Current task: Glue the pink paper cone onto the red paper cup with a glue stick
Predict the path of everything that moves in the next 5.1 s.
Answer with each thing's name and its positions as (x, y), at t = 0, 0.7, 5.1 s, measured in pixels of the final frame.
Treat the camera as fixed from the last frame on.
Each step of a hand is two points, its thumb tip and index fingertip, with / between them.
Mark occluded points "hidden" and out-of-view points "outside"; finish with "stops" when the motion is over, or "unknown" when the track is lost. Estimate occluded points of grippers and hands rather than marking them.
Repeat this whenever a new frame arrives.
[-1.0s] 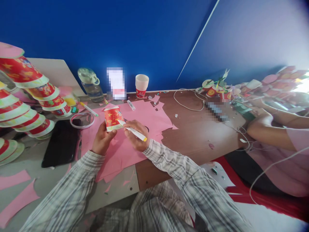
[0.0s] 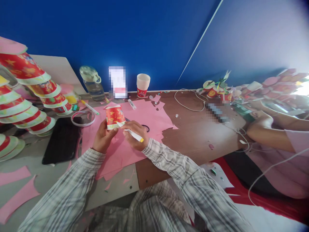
white marker with yellow end: (132, 133) (132, 132) (133, 111)
right hand: (126, 131)/(122, 128) (126, 131)/(121, 128) (130, 114)/(128, 109)

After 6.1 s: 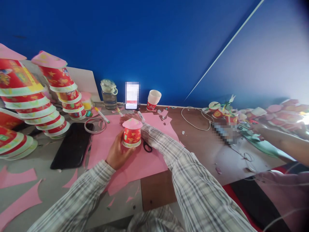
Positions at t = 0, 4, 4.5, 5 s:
red paper cup with pink cone top: (132, 134) hidden (127, 129) (127, 129)
white marker with green end: (103, 116) (150, 147) stops
right hand: (124, 121)/(126, 119) (139, 150)/(138, 139) (140, 148)/(137, 139) (140, 147)/(137, 138)

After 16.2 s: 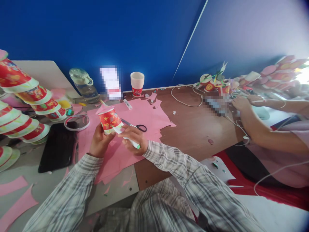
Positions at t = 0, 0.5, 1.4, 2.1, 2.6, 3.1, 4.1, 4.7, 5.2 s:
white marker with green end: (127, 137) (128, 138) (128, 137) (130, 137) (129, 136) (129, 136) (135, 124) (131, 127) (124, 137)
right hand: (124, 139)/(119, 136) (125, 139)/(119, 136) (125, 139)/(119, 135) (127, 138)/(121, 135) (126, 137)/(121, 133) (126, 137)/(121, 133) (130, 129)/(130, 117) (126, 134)/(126, 122) (120, 146)/(116, 132)

